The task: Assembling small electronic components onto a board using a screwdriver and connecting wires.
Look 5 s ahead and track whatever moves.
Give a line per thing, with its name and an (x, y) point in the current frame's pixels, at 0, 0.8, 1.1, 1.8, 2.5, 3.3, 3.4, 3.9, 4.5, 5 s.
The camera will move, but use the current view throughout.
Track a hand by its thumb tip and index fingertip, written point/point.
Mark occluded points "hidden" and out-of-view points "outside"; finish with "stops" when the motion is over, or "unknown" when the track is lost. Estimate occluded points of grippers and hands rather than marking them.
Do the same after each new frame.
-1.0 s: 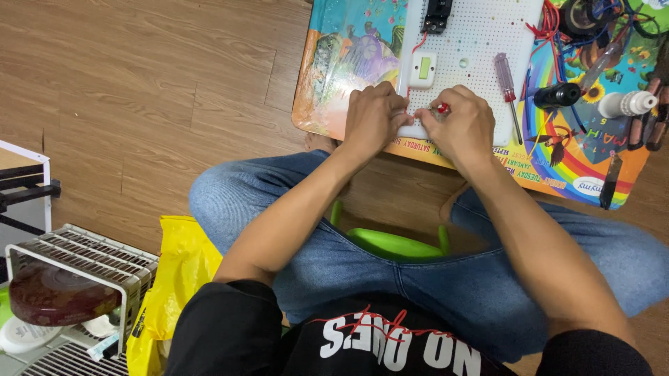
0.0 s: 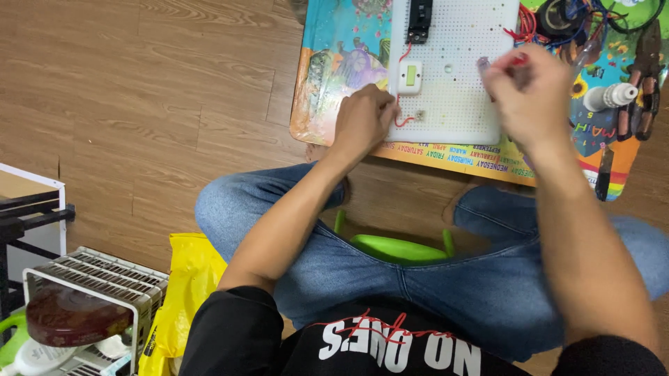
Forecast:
small red-capped tester screwdriver: (517, 63) (652, 80) (629, 64) outside (557, 103) (540, 118) (540, 118) (540, 118) (540, 118) hidden
blue wire: (589, 23) (589, 23) (589, 23) (589, 23) (589, 23) (589, 23) (589, 23) outside outside (504, 96)
looped black cable: (631, 15) (631, 15) (631, 15) (631, 15) (631, 15) outside outside outside stops
left hand: (394, 106)/(393, 114) (407, 80)/(406, 58) (390, 108)/(387, 121) (428, 104)/(416, 106) (437, 108)/(428, 106) (451, 121)/(436, 121) (451, 122)/(435, 121) (455, 128)/(439, 128) (462, 139)/(448, 137) (477, 109)/(493, 74)
right hand: (487, 72)/(491, 74) (589, 82)/(579, 92) (584, 72)/(576, 72) (646, 79)/(635, 72) (545, 117)/(558, 111) outside outside (567, 38)/(551, 16) outside (515, 74)/(548, 21)

